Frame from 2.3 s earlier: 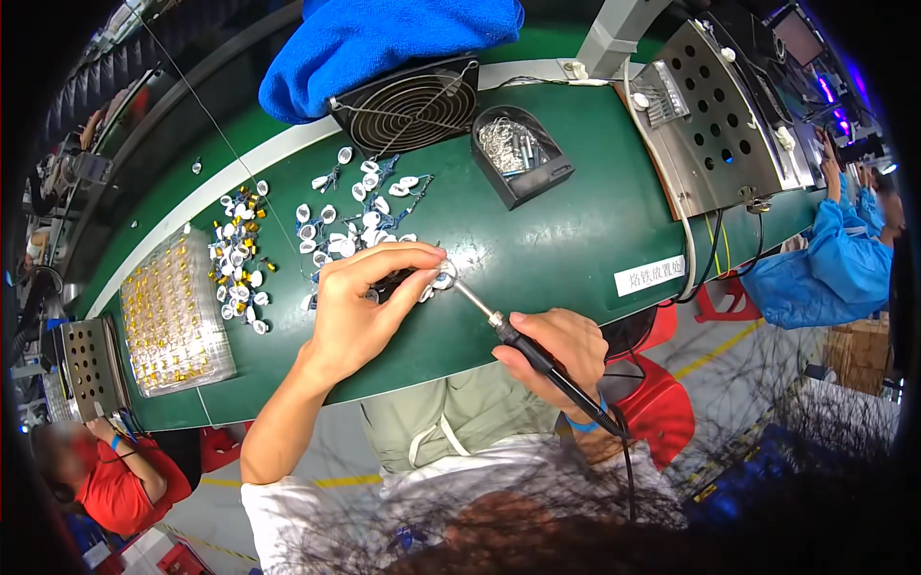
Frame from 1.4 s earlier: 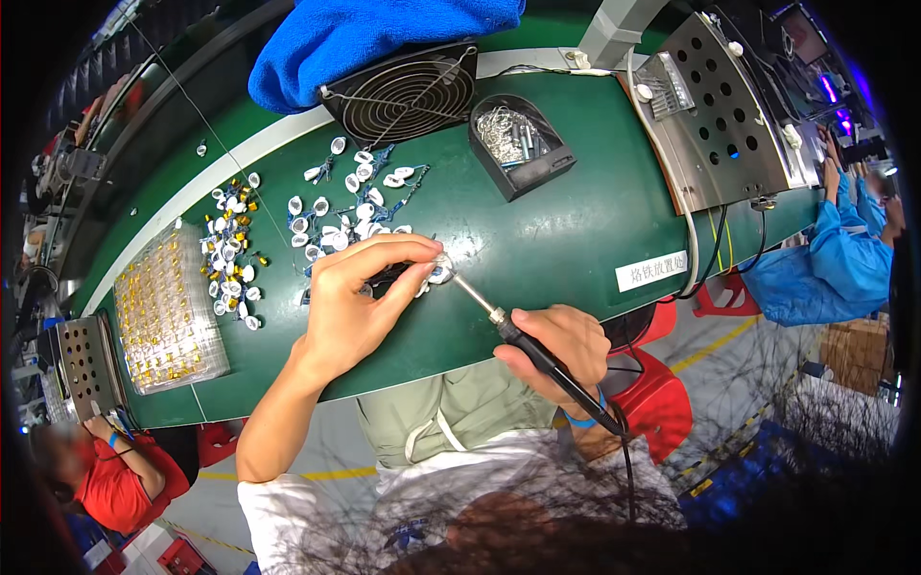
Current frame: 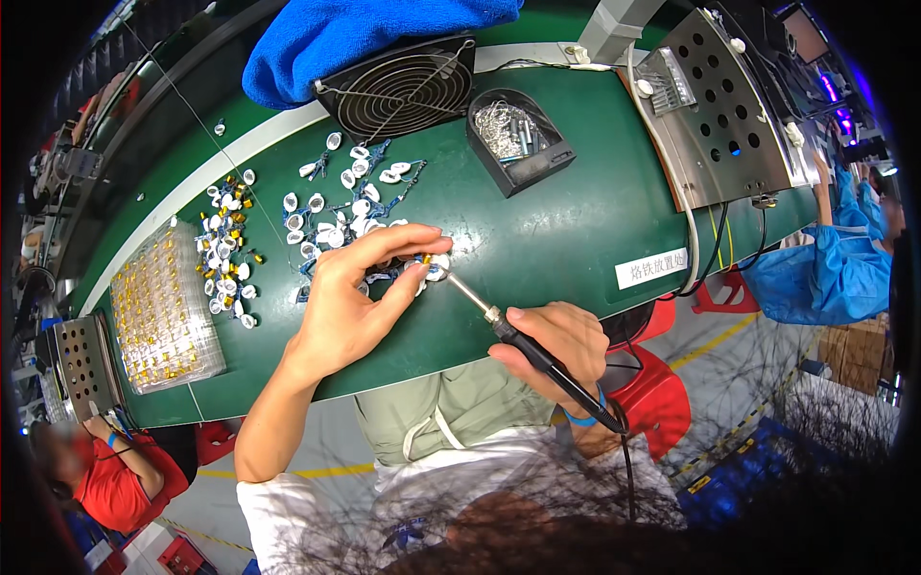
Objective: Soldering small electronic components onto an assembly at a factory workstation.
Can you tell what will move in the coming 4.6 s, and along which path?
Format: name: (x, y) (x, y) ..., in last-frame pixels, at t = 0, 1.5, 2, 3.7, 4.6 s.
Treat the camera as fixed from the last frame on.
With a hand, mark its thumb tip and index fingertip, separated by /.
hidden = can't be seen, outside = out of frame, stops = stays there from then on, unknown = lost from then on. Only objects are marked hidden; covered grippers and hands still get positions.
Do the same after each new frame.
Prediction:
soldering iron: (524, 345) (564, 302) (545, 269) (554, 294) (451, 283)
white earbud shell with blue circuit: (435, 270) (428, 267) (226, 245) hidden hidden
left hand: (421, 269)/(431, 231) (414, 270)/(429, 246) (226, 262)/(227, 236) (397, 262)/(401, 246) (139, 214)/(150, 181)
right hand: (483, 353)/(512, 315) (515, 300)/(543, 254) (510, 267)/(531, 216) (527, 304)/(510, 280) (439, 307)/(430, 285)

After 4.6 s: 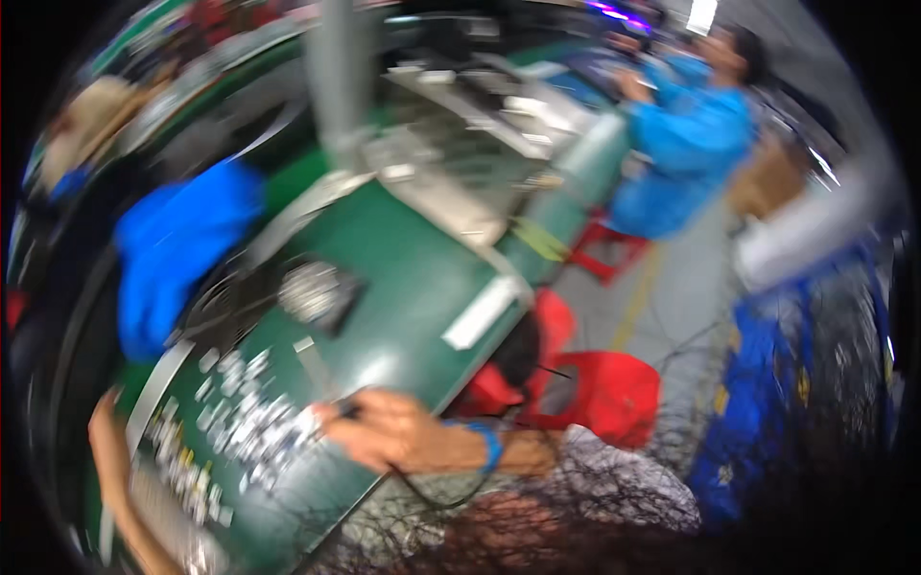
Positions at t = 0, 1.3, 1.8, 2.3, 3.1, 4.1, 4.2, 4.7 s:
soldering iron: (350, 413) (395, 396) (404, 379) (405, 379) (432, 418) (385, 406) (410, 401) (427, 425)
white earbud shell with blue circuit: hidden hidden hidden hidden (314, 424) (322, 422) (319, 417) (330, 406)
small yellow component: hidden hidden hidden (195, 549) (283, 400) (318, 421) (312, 411) (324, 400)
left hand: (110, 436)/(107, 406) (304, 457)/(293, 445) (177, 545)/(168, 535) (206, 557)/(192, 546) (283, 410)/(277, 398) (318, 434)/(311, 426) (306, 419)/(304, 411) (317, 411)/(319, 400)
right hand: (353, 433)/(333, 422) (368, 399)/(351, 393) (379, 393)/(362, 386) (383, 394)/(367, 385) (416, 432)/(398, 388) (356, 424)/(342, 392) (384, 423)/(366, 386) (405, 432)/(404, 398)

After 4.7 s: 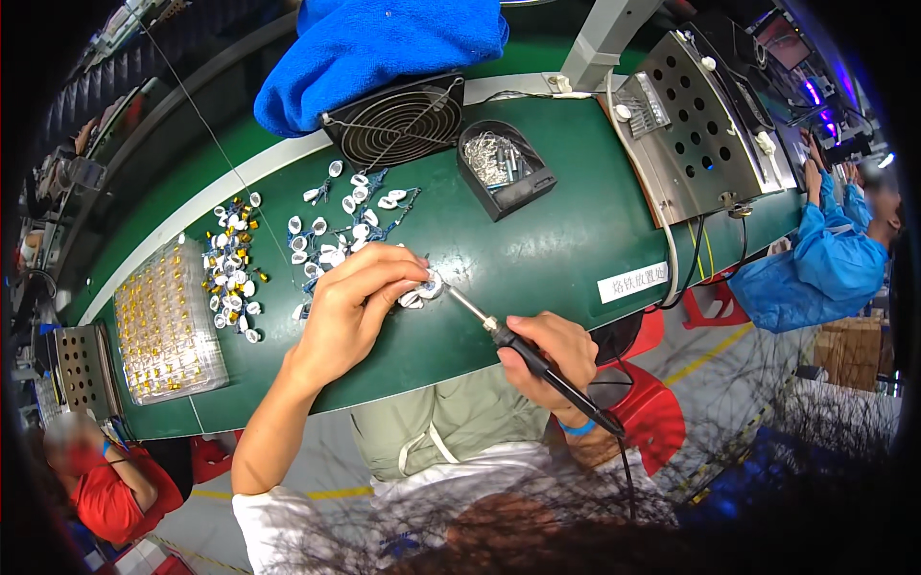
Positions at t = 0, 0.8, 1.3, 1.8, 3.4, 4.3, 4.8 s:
soldering iron: (522, 352) (515, 354) (522, 353) (530, 349) (524, 346) (527, 344) (555, 270)
white earbud shell with blue circuit: (427, 286) (428, 289) (428, 287) (429, 287) (427, 288) (427, 285) (349, 299)
left hand: (410, 285)/(419, 274) (412, 290)/(422, 277) (412, 289)/(421, 273) (413, 292)/(419, 274) (412, 286)/(416, 268) (409, 283)/(413, 266) (339, 310)/(341, 297)
right hand: (496, 349)/(514, 315) (486, 352)/(502, 322) (494, 356)/(512, 325) (505, 348)/(524, 317) (493, 356)/(505, 312) (498, 354)/(513, 309) (527, 267)/(538, 219)

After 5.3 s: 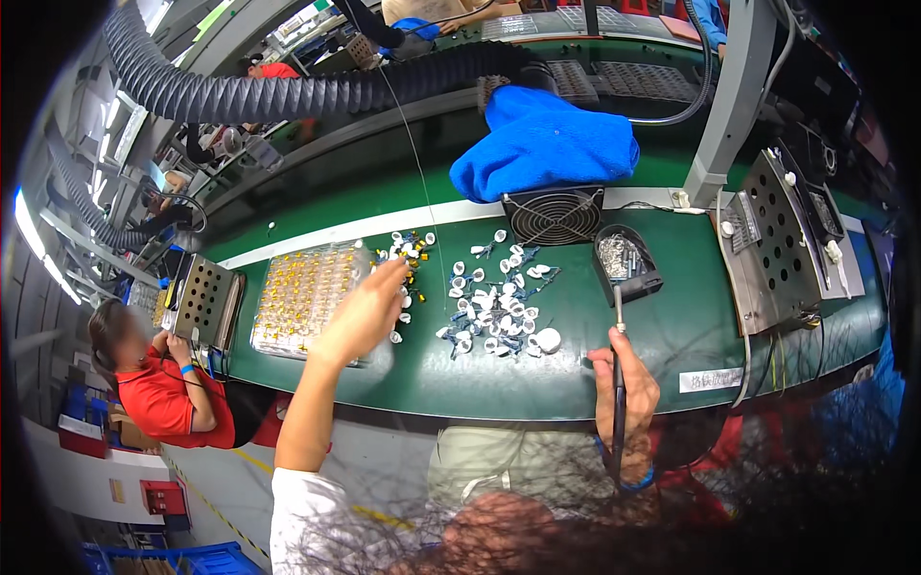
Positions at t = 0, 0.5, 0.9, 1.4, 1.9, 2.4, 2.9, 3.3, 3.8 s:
soldering iron: (620, 368) (620, 377) (600, 368) (632, 373) (600, 378) (575, 375) (574, 373) (581, 364) (601, 373)
white earbud shell with blue circuit: hidden hidden hidden hidden (517, 335) (536, 342) (537, 344) hidden hidden
left hand: (393, 300)/(400, 269) (449, 276)/(462, 241) (409, 270)/(430, 261) (423, 268)/(423, 249) (517, 350)/(522, 331) (535, 355)/(529, 339) (521, 351)/(533, 345) (528, 369)/(537, 357) (302, 314)/(302, 304)
right hand: (594, 362)/(609, 330) (601, 367)/(616, 338) (584, 361)/(600, 330) (611, 368)/(627, 339) (572, 371)/(577, 350) (557, 375)/(555, 352) (558, 376)/(556, 355) (559, 373)/(556, 357) (567, 377)/(576, 353)

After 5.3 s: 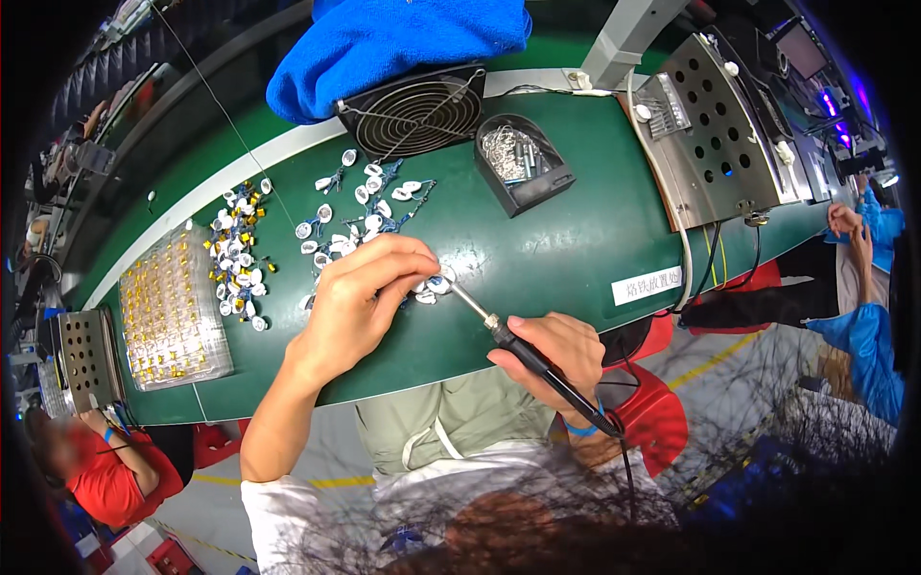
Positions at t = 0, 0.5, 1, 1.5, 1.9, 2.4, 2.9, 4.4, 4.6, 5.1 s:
soldering iron: (524, 351) (521, 352) (529, 353) (523, 354) (518, 355) (524, 354) (552, 276) (511, 286) (518, 303) (504, 309)
white earbud shell with blue circuit: hidden hidden hidden hidden hidden hidden hidden hidden (372, 295) (438, 275)
right hand: (484, 355)/(512, 322) (484, 358)/(510, 325) (492, 356)/(519, 323) (488, 356)/(514, 323) (484, 359)/(510, 321) (489, 355)/(513, 322) (537, 260)/(542, 215) (480, 294)/(510, 246) (500, 300)/(529, 252) (475, 312)/(476, 297)

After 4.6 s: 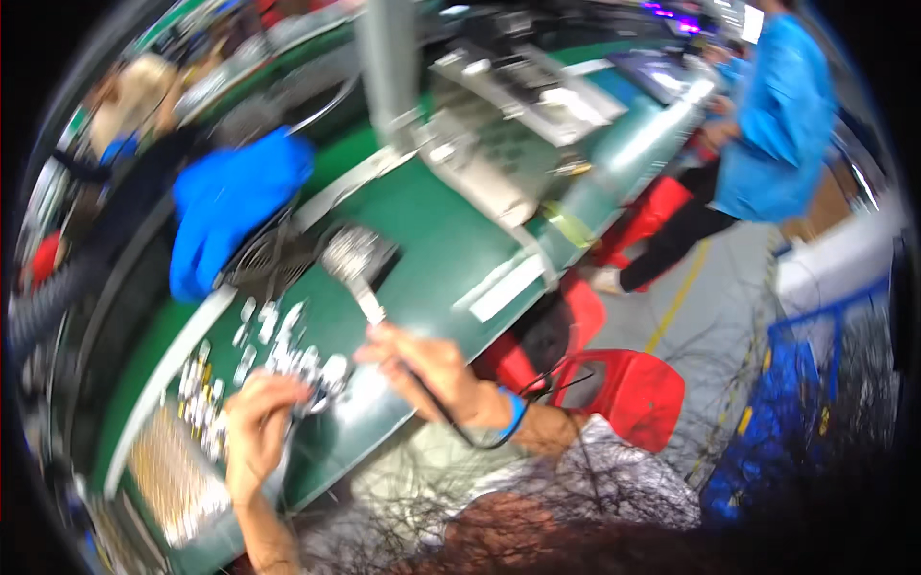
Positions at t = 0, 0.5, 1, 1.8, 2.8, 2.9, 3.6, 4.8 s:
soldering iron: (400, 356) (398, 365) (404, 360) (407, 355) (418, 355) stops
white earbud shell with blue circuit: (308, 394) (345, 362) hidden hidden hidden hidden hidden hidden
pile of white shells with yellow components: (203, 402) (203, 402) (203, 402) (213, 375) (190, 331) (190, 334) (187, 326) (189, 315)
left hand: (288, 402)/(303, 391) (337, 366)/(336, 346) (221, 436)/(212, 423) (246, 363)/(209, 343) (180, 314)/(170, 310) (194, 320)/(183, 309) (149, 330)/(144, 322) (187, 356)/(188, 333)
right hand: (392, 360)/(383, 318) (384, 377)/(371, 365) (390, 379)/(373, 369) (389, 375)/(372, 353) (401, 377)/(386, 359) (401, 378)/(387, 359) (405, 368)/(393, 354) (401, 367)/(389, 354)

